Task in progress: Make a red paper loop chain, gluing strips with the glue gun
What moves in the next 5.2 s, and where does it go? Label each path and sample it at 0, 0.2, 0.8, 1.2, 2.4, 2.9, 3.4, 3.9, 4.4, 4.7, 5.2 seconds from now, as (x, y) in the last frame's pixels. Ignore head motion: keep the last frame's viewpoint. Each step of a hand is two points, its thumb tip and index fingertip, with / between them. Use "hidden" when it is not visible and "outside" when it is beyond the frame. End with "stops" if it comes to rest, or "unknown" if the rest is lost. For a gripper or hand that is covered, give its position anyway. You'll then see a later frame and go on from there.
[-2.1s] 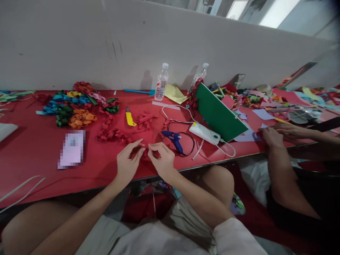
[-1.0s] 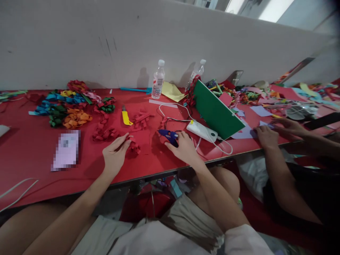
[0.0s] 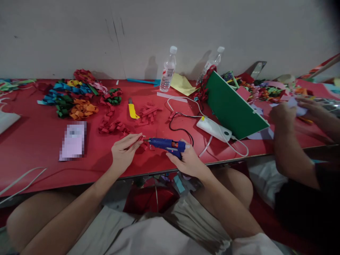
blue hot glue gun: (170, 146) (171, 145) (171, 146) (171, 146) (187, 135) (182, 134) stops
left hand: (142, 141)/(142, 134) (142, 142)/(142, 135) (142, 142)/(143, 136) (143, 142)/(144, 136) (142, 142)/(142, 134) (140, 142)/(141, 134) (140, 144)/(140, 136) (140, 144)/(143, 137) (140, 147)/(146, 139) (145, 146)/(142, 143) (143, 144)/(142, 144)
right hand: (166, 153)/(166, 154) (167, 153)/(168, 156) (167, 153)/(167, 154) (168, 153)/(166, 151) (183, 142)/(181, 142) (188, 139)/(193, 131) (145, 142)/(147, 138) (146, 142)/(148, 140) (147, 142)/(146, 139) (147, 142)/(144, 140) (148, 143)/(148, 144)

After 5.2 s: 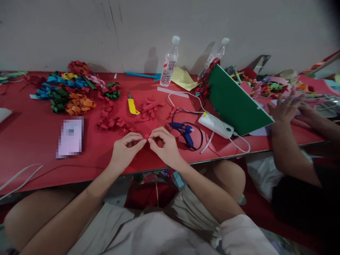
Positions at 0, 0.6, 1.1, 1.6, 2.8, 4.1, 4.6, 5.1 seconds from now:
red paper loop chain: (145, 139) (146, 139) (149, 141) (149, 143) stops
left hand: (145, 141)/(143, 140) (148, 143)/(149, 134) (147, 143)/(144, 140) (152, 151)/(145, 143) (150, 147)/(152, 139) stops
right hand: (150, 139)/(149, 140) (149, 138)/(150, 140) (152, 142)/(154, 145) (150, 144)/(155, 146) (149, 144)/(154, 145) (148, 146)/(155, 148) (148, 146)/(154, 148) (148, 146)/(151, 146)

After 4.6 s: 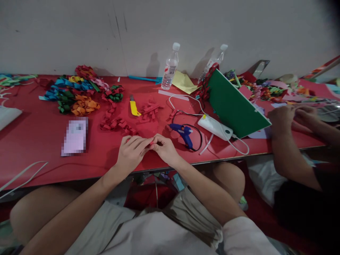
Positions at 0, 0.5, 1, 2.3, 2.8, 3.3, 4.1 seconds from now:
red paper loop chain: (150, 145) (150, 144) (149, 141) (133, 134) (133, 133) (138, 134) (149, 139)
red paper strip: hidden hidden hidden (142, 114) (149, 121) (157, 138) (154, 135)
left hand: (149, 146)/(154, 139) (149, 145)/(153, 138) (146, 143)/(151, 136) (127, 131)/(131, 126) (130, 130)/(131, 125) (136, 133)/(136, 126) (148, 140)/(149, 137)
right hand: (148, 145)/(154, 147) (148, 145)/(151, 146) (150, 142)/(150, 142) (139, 123)/(138, 122) (153, 115)/(152, 119) (158, 134)/(157, 136) (161, 134)/(156, 126)

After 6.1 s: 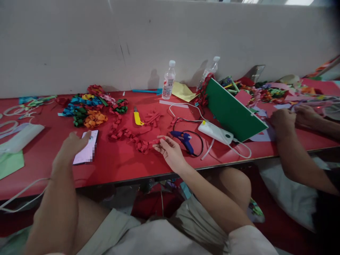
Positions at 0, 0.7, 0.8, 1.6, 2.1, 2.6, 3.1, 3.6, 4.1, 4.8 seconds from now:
blue hot glue gun: (184, 139) (184, 139) (184, 139) (184, 139) (184, 139) (184, 139) (184, 139) (183, 135) (181, 138) (175, 151)
red paper loop chain: (141, 145) (143, 145) (143, 145) (154, 145) (150, 146) (150, 147) (152, 146) (147, 144) (145, 145) (148, 147)
red paper strip: (154, 143) (156, 142) (156, 142) (157, 140) (151, 137) (151, 143) (153, 143) (144, 139) (142, 139) (149, 145)
right hand: (161, 140)/(160, 139) (163, 139)/(161, 138) (162, 139)/(160, 138) (162, 142)/(158, 132) (156, 146)/(152, 136) (155, 147)/(152, 148) (157, 148)/(154, 145) (180, 137)/(183, 128) (177, 142)/(179, 141) (173, 155)/(175, 158)

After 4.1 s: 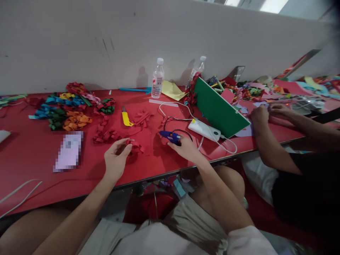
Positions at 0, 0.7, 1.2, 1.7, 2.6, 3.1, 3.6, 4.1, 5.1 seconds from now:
blue hot glue gun: (172, 137) (166, 151) (166, 150) (166, 151) (167, 151) (166, 152) (176, 144) (172, 137) (173, 139)
red paper strip: (131, 141) (139, 147) stops
left hand: (131, 144)/(128, 140) (137, 150)/(136, 144) (138, 150)/(137, 145) (138, 151)/(137, 145) (139, 150)/(137, 145) (138, 150)/(137, 145) (139, 150)/(137, 145) (137, 148)/(134, 143) (135, 149)/(137, 145)
right hand: (168, 141)/(170, 141) (164, 156)/(167, 159) (164, 157)/(166, 159) (164, 157)/(166, 159) (164, 157)/(166, 160) (164, 157)/(167, 160) (172, 150)/(171, 152) (172, 142)/(173, 137) (140, 150)/(143, 144)

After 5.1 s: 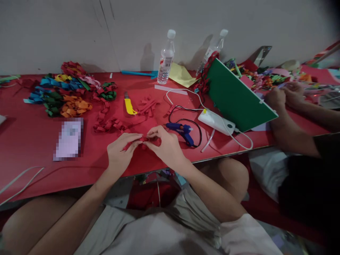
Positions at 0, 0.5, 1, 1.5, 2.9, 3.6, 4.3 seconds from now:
left hand: (140, 141)/(142, 137) (140, 145)/(147, 142) (142, 140)/(137, 135) (130, 137)/(135, 134) (146, 149)/(150, 141) (146, 149)/(150, 140) (143, 145)/(145, 134)
right hand: (145, 143)/(149, 136) (148, 142)/(149, 136) (147, 139)/(147, 136) (148, 139)/(149, 140) (143, 147)/(150, 150) (144, 146)/(150, 149) (145, 145)/(154, 148)

